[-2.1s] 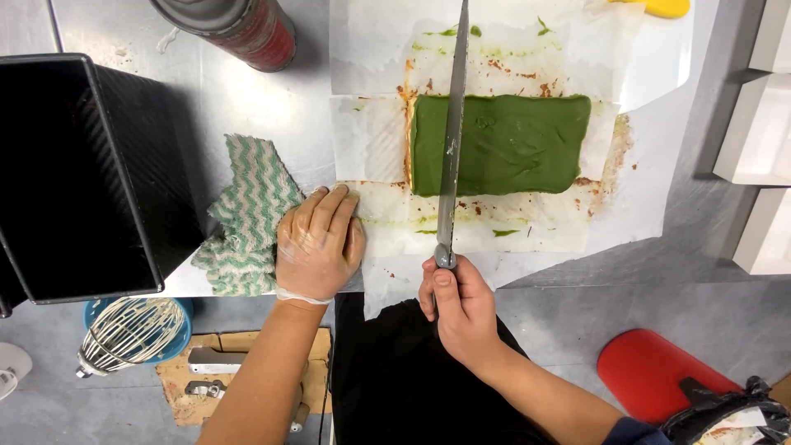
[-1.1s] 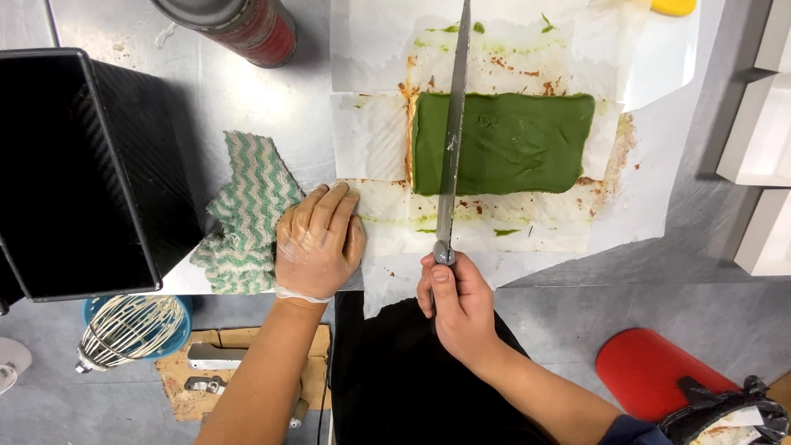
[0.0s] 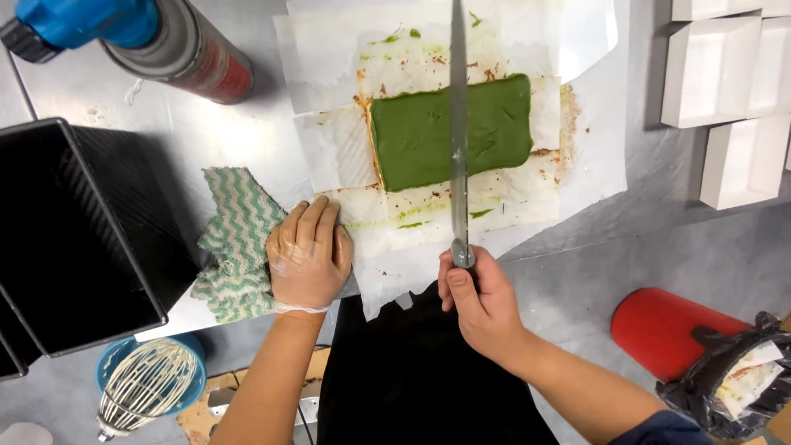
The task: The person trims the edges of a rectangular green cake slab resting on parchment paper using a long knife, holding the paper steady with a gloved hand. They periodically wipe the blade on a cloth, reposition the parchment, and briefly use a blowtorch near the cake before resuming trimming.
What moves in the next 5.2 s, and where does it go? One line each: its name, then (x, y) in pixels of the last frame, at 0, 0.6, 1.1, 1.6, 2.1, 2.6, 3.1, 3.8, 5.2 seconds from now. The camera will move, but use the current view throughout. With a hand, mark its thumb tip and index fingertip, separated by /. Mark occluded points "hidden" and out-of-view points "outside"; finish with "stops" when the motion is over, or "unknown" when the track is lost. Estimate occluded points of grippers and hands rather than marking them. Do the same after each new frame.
long knife with black handle: (459, 158) (446, 146) (442, 142) (439, 141) (442, 140) (442, 138) (442, 136) (481, 154) (458, 166)
right hand: (453, 273)/(442, 262) (449, 255)/(432, 250) (444, 251)/(428, 243) (439, 249)/(424, 240) (440, 248)/(425, 240) (439, 245)/(424, 239) (439, 243)/(424, 239) (465, 261)/(445, 251) (449, 270)/(431, 259)

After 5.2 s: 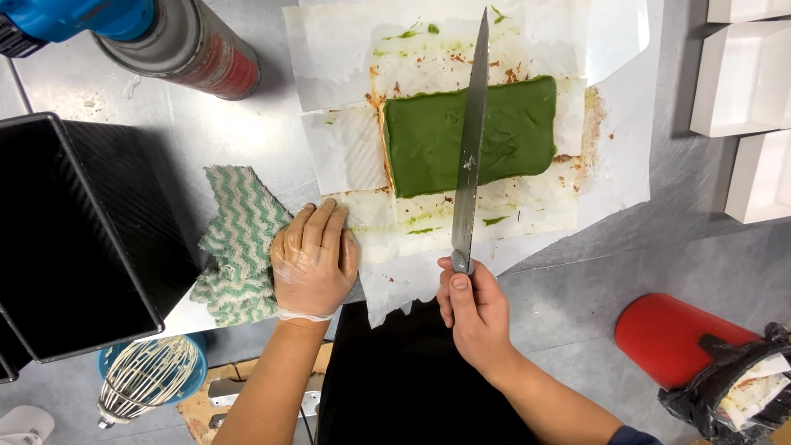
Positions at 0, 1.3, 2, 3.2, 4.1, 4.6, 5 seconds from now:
long knife with black handle: (468, 171) (477, 152) (475, 152) (514, 154) (502, 150) (535, 153) (596, 158)
right hand: (457, 278)/(438, 265) (477, 256)/(453, 250) (475, 254)/(452, 249) (495, 258)/(470, 248) (497, 253)/(472, 246) (513, 254)/(483, 245) (542, 254)/(510, 243)

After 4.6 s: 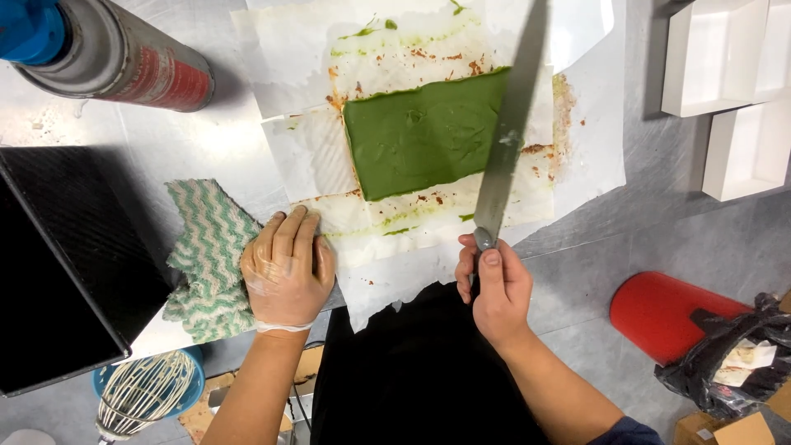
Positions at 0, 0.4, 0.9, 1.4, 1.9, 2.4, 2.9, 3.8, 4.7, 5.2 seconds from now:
long knife with black handle: (506, 146) (568, 147) (539, 158) (469, 149) (466, 148) (466, 145) (470, 148) (524, 147) (574, 158) (575, 155)
right hand: (490, 251)/(461, 242) (519, 249)/(488, 239) (505, 262)/(473, 256) (476, 252)/(451, 246) (475, 250)/(450, 245) (475, 248)/(449, 244) (477, 250)/(453, 246) (510, 247)/(480, 240) (540, 240)/(508, 238) (539, 238)/(507, 239)

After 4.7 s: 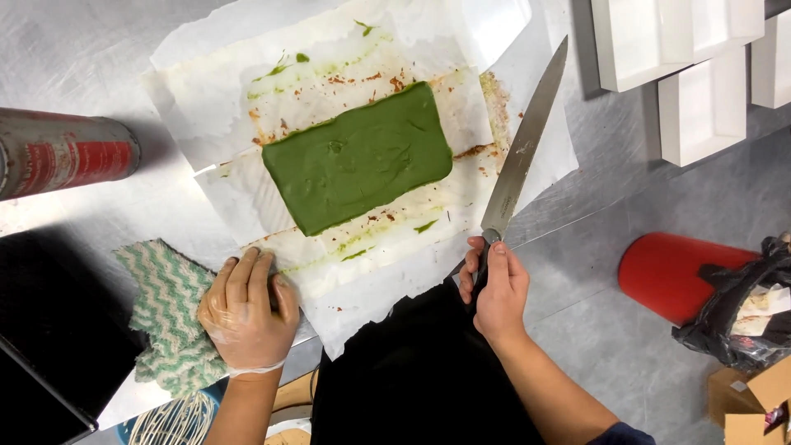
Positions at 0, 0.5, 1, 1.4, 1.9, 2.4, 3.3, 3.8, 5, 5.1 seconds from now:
long knife with black handle: (519, 157) (519, 154) (652, 233) outside outside (602, 153) (545, 145) (547, 145) (440, 141) (439, 141)
right hand: (498, 243)/(469, 245) (497, 242)/(467, 246) (528, 336)/(531, 311) (716, 433)/(665, 412) outside/(725, 426) (552, 253)/(524, 255) (515, 226)/(498, 228) (514, 225)/(497, 225) (464, 234)/(440, 229) (462, 234)/(438, 229)

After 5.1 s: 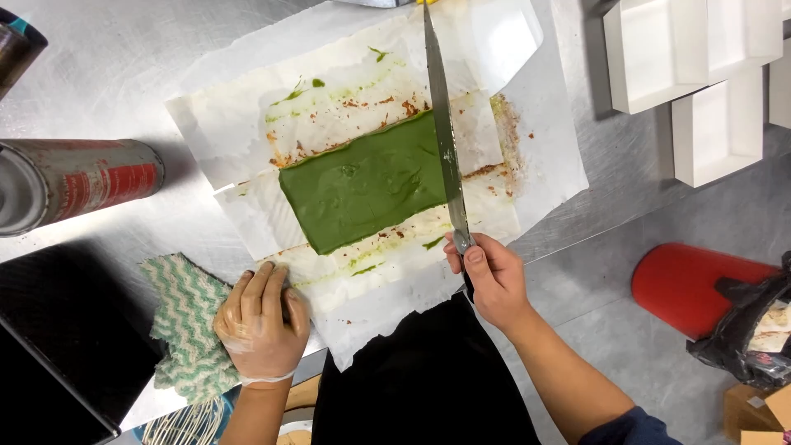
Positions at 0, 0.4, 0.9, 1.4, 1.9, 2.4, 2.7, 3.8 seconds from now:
long knife with black handle: (449, 157) (449, 155) (445, 156) (442, 156) (426, 174) (426, 169) stops
right hand: (470, 251)/(446, 244) (472, 250)/(446, 245) (469, 249)/(444, 245) (467, 251)/(443, 247) (451, 266)/(430, 258) stops

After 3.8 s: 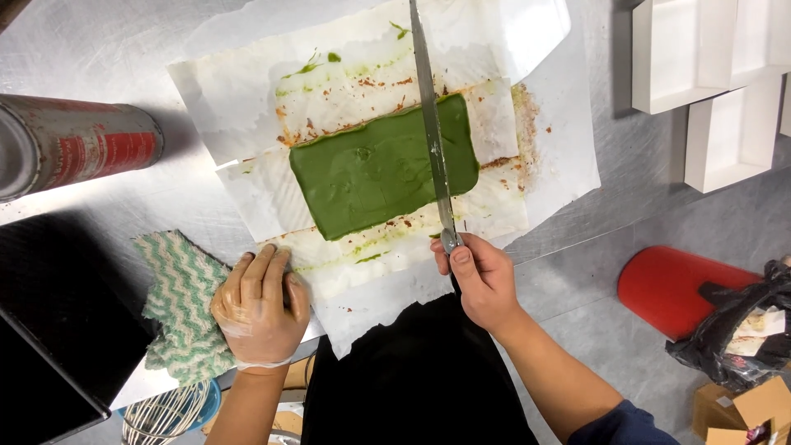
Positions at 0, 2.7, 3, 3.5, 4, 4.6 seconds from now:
long knife with black handle: (436, 151) (613, 176) (544, 130) (487, 80) (446, 60) (428, 34)
right hand: (458, 252)/(433, 248) (596, 262)/(567, 262) (533, 225)/(505, 226) (499, 179)/(469, 190) (484, 153)/(444, 175) (455, 138)/(424, 162)

